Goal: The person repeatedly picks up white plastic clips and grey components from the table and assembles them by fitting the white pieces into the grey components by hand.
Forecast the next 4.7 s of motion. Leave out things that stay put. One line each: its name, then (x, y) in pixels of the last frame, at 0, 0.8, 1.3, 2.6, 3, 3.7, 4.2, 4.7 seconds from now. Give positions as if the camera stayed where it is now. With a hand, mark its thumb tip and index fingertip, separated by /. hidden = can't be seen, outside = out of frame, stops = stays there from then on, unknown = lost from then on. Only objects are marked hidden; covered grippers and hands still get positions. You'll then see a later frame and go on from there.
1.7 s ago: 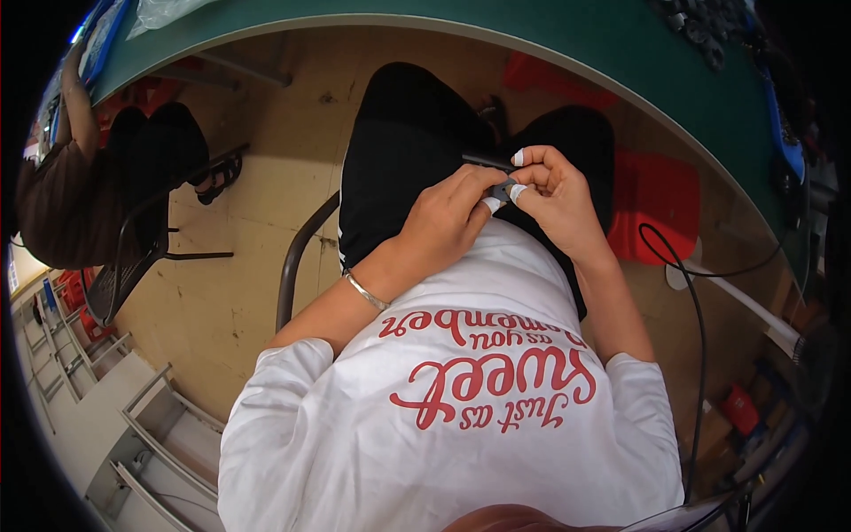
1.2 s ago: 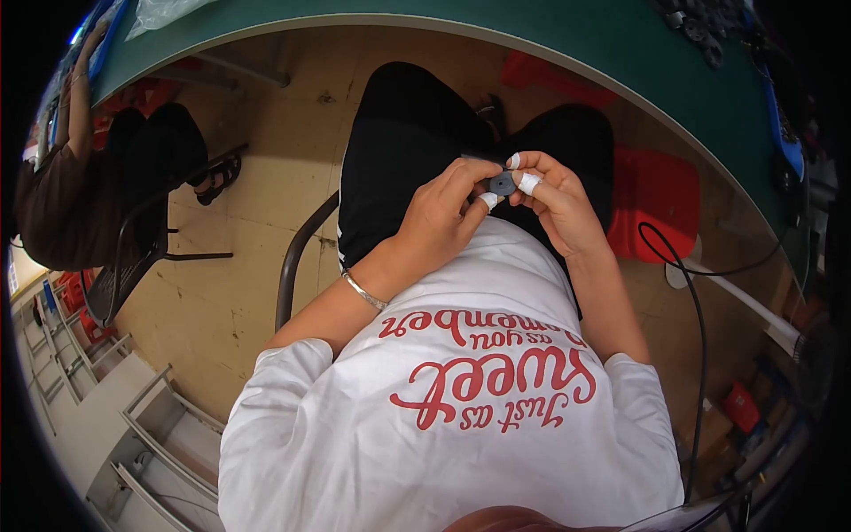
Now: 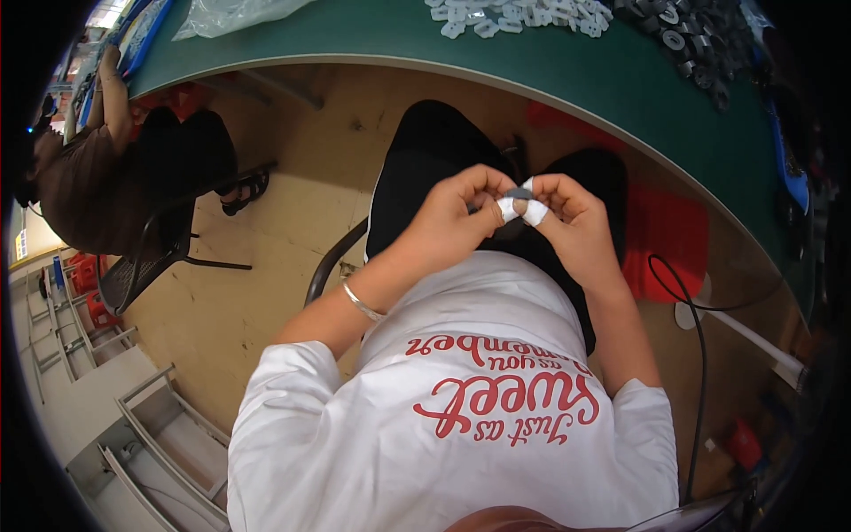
grey round plastic component: (519, 196) (505, 199) (501, 212) (499, 206) (502, 202) (505, 215) stops
white plastic clip: hidden (597, 22) (514, 199) (506, 205) (507, 202) (507, 216) stops
left hand: (512, 206)/(513, 192) (509, 171)/(534, 159) (495, 171)/(530, 170) (496, 216)/(509, 192) (501, 214)/(509, 189) (498, 222)/(512, 204) (503, 223)/(511, 207) (506, 226)/(510, 211)
right hand: (523, 208)/(523, 188) (604, 36)/(613, 34) (537, 205)/(531, 191) (521, 210)/(521, 200) (515, 207)/(516, 201) (521, 218)/(519, 215) (523, 219)/(511, 218) (525, 229)/(515, 220)

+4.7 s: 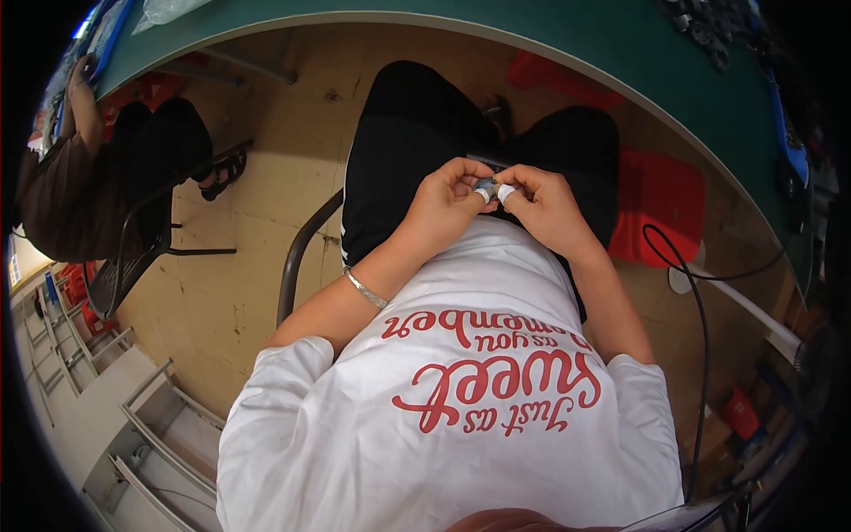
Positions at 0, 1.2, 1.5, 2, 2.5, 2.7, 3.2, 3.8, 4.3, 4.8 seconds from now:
grey round plastic component: (485, 186) (485, 191) (481, 193) (493, 192) (498, 191) (500, 189) (501, 196) (491, 149) (486, 151) hidden
left hand: (485, 191)/(490, 175) (484, 196)/(491, 180) (471, 183)/(489, 178) (485, 180)/(499, 179) (493, 182)/(509, 180) (497, 184)/(512, 182) (491, 186)/(504, 185) (485, 168)/(484, 130) (477, 162)/(482, 133) unknown
right hand: (507, 194)/(496, 185) (500, 199)/(490, 191) (497, 198)/(488, 191) (498, 191)/(498, 171) (501, 193)/(503, 169) (503, 193)/(506, 170) (495, 199)/(503, 174) (516, 142)/(514, 117) (496, 152)/(497, 122) (595, 106)/(605, 82)

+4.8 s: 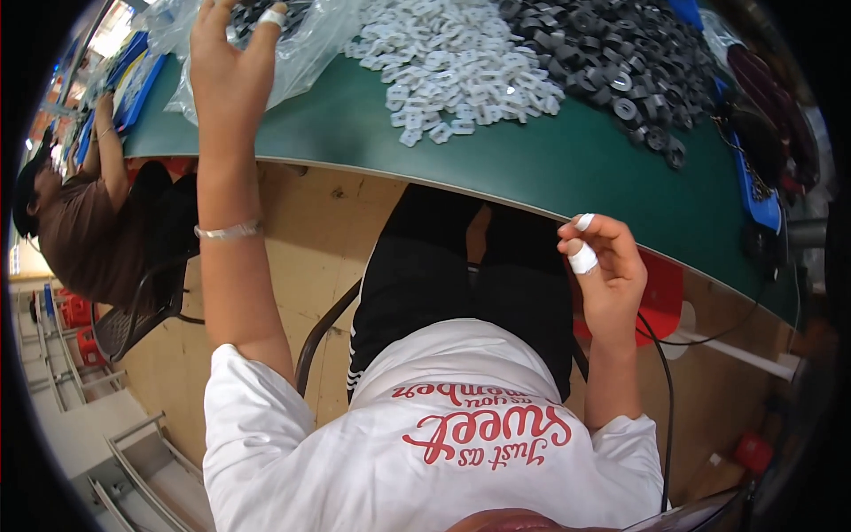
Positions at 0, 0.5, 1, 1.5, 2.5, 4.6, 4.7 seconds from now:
handful of grey round plastic components: hidden hidden (642, 69) (533, 264) (476, 307) (470, 303) (470, 304)
left hand: (273, 16)/outside (606, 94)/(643, 71) (641, 73)/(656, 58) (552, 204)/(586, 230) (486, 287)/(505, 283) (475, 271)/(490, 284) (475, 272)/(490, 284)
right hand: (570, 246)/(579, 224) (617, 199)/(624, 190) (612, 199)/(619, 194) (598, 160)/(603, 145) (501, 149)/(502, 99) (506, 288)/(500, 277) (506, 287)/(500, 277)

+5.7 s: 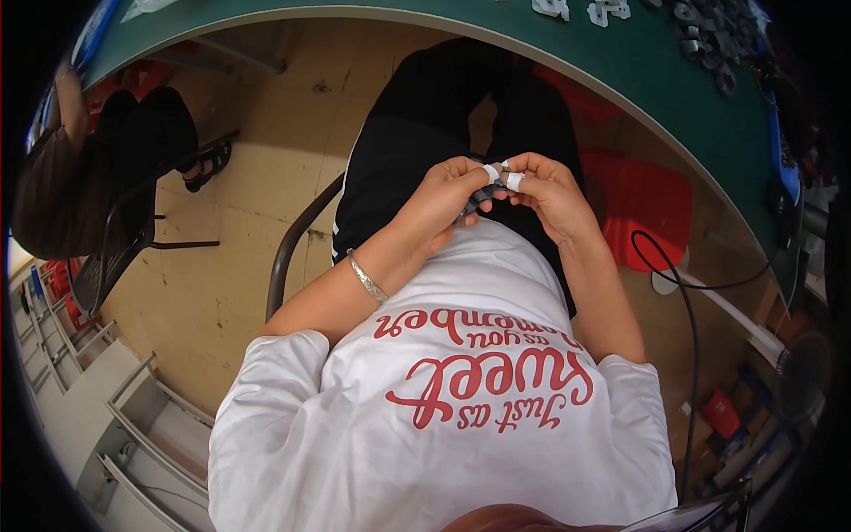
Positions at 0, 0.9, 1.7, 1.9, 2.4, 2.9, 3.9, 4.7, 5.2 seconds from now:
handful of grey round plastic components: (480, 196) (490, 188) (499, 195) (497, 192) (497, 191) (503, 189) hidden (491, 199) (495, 191)
white plastic clip: (503, 177) (499, 178) (504, 194) (504, 190) (503, 187) hidden hidden hidden hidden
white plastic clip: hidden hidden hidden hidden hidden hidden hidden (628, 14) (648, 12)
left hand: (491, 172)/(494, 179) (490, 177)/(491, 178) (493, 189)/(499, 188) (496, 191)/(501, 185) (498, 192)/(502, 184) (504, 189)/(507, 181) unknown
right hand: (507, 177)/(500, 171) (506, 183)/(501, 169) (516, 191)/(508, 176) (517, 191)/(510, 176) (513, 194)/(507, 175) (523, 191)/(505, 167) (672, 81)/(667, 64) (641, 24)/(644, 14) (651, 30)/(655, 16)

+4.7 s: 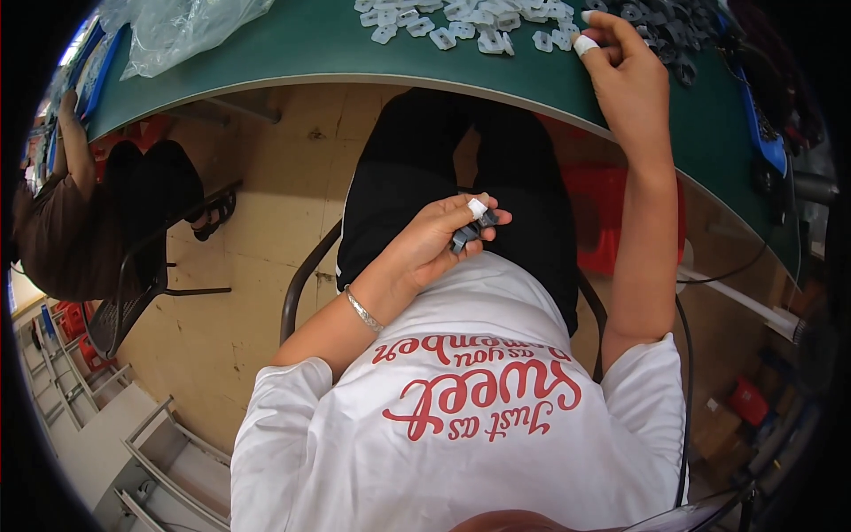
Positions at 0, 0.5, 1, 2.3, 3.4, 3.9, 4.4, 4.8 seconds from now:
handful of grey round plastic components: (472, 230) (474, 222) (464, 227) (473, 222) (457, 241) (424, 198) (364, 123) (470, 202)
white plastic clip: (572, 31) (590, 23) (493, 199) (480, 207) (485, 214) hidden hidden hidden
white plastic clip: (561, 40) (561, 40) (561, 40) (561, 40) (561, 40) (561, 40) (587, 45) (507, 185)
left hand: (480, 199)/(497, 202) (472, 193)/(493, 192) (472, 190)/(488, 190) (473, 201)/(480, 205) (476, 209)/(480, 207) (378, 70)/(380, 46) (377, 46)/(419, 52) (467, 178)/(487, 178)
right hand: (584, 38)/(588, 27) (595, 41)/(597, 26) (513, 202)/(507, 187) (488, 210)/(479, 199) (488, 222)/(484, 210) (514, 183)/(522, 138) (591, 59)/(597, 52) (517, 191)/(520, 177)

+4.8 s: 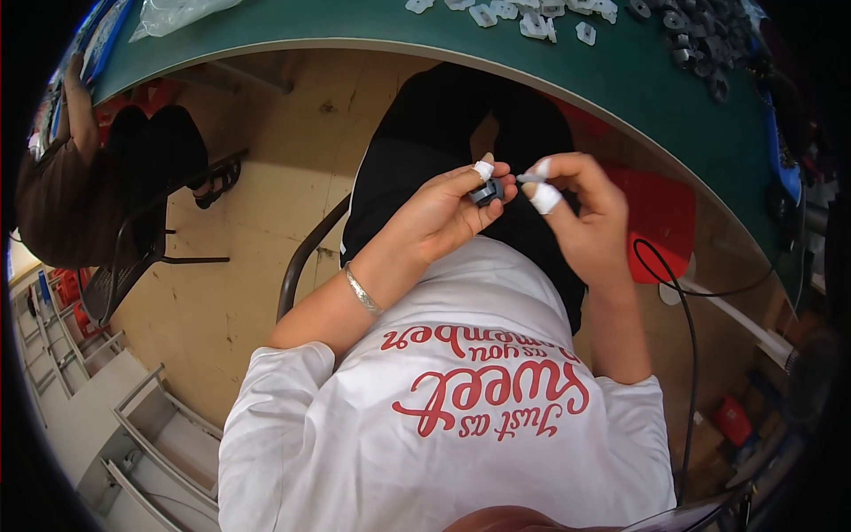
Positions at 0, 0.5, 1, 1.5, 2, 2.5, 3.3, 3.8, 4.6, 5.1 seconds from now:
handful of grey round plastic components: (485, 192) (486, 200) (476, 191) (496, 200) (499, 200) (495, 201) (486, 198) (487, 199) (496, 219) hidden
white plastic clip: (528, 178) (503, 192) (498, 200) (506, 196) (503, 198) (501, 201) (492, 199) (490, 199) hidden hidden
left hand: (485, 166)/(505, 169) (486, 189)/(495, 175) (491, 196)/(487, 177) (490, 188)/(502, 185) (489, 191)/(503, 184) (487, 195)/(500, 191) (479, 189)/(489, 187) (478, 190)/(488, 190) (493, 206)/(499, 205) unknown
right hand: (538, 186)/(543, 171) (514, 201)/(512, 189) (507, 209)/(506, 195) (518, 203)/(518, 192) (519, 202)/(522, 189) (517, 199)/(522, 181) (498, 200)/(495, 198) (504, 204)/(494, 197) (504, 217)/(502, 215) (627, 70)/(632, 63)

